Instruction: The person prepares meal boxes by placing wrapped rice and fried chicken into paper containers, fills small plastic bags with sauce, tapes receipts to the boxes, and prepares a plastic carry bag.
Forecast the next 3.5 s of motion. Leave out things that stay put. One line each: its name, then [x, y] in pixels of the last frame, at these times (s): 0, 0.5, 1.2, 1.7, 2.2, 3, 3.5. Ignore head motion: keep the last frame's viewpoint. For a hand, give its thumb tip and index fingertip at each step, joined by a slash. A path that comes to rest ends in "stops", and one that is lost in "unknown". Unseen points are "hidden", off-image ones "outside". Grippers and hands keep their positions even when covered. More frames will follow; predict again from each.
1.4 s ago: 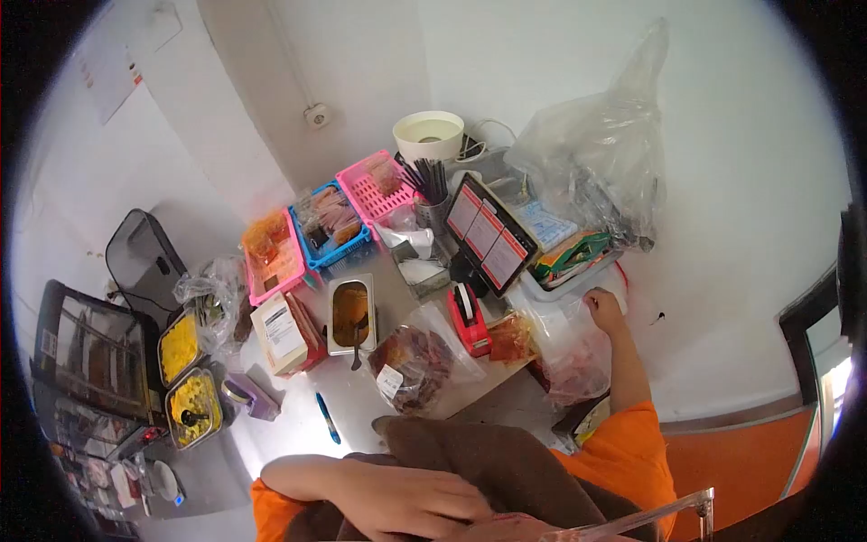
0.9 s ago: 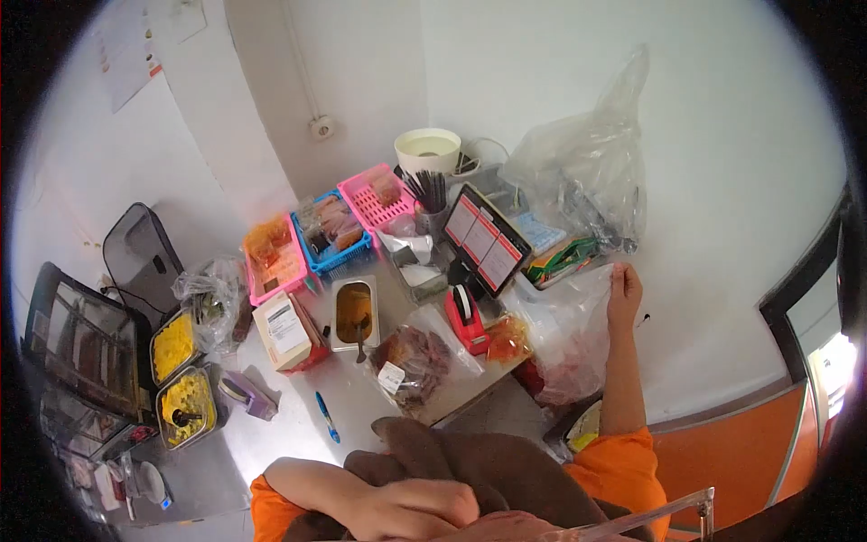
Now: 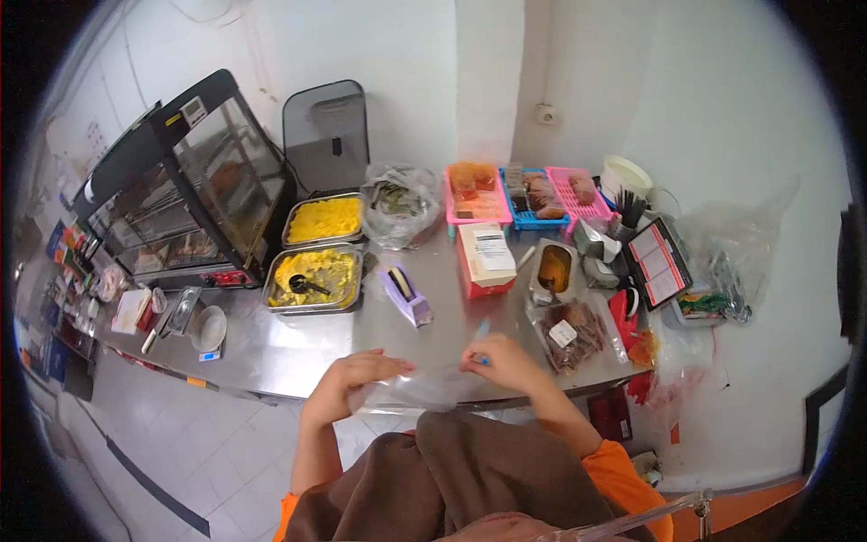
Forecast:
clear plastic carry bag: [413, 390] [405, 373] [476, 359] [482, 353] [448, 315] [410, 386] [432, 366]
left hand: [383, 382]/[403, 369] [334, 361]/[340, 356] [454, 366]/[457, 368] [408, 340]/[398, 350] [365, 345]/[365, 337] [342, 368]/[346, 373] [367, 370]/[372, 365]
right hand: [469, 374]/[473, 366] [497, 370]/[477, 371] [461, 363]/[466, 377] [551, 339]/[555, 326] [544, 325]/[543, 310] [466, 359]/[466, 365] [496, 348]/[491, 344]

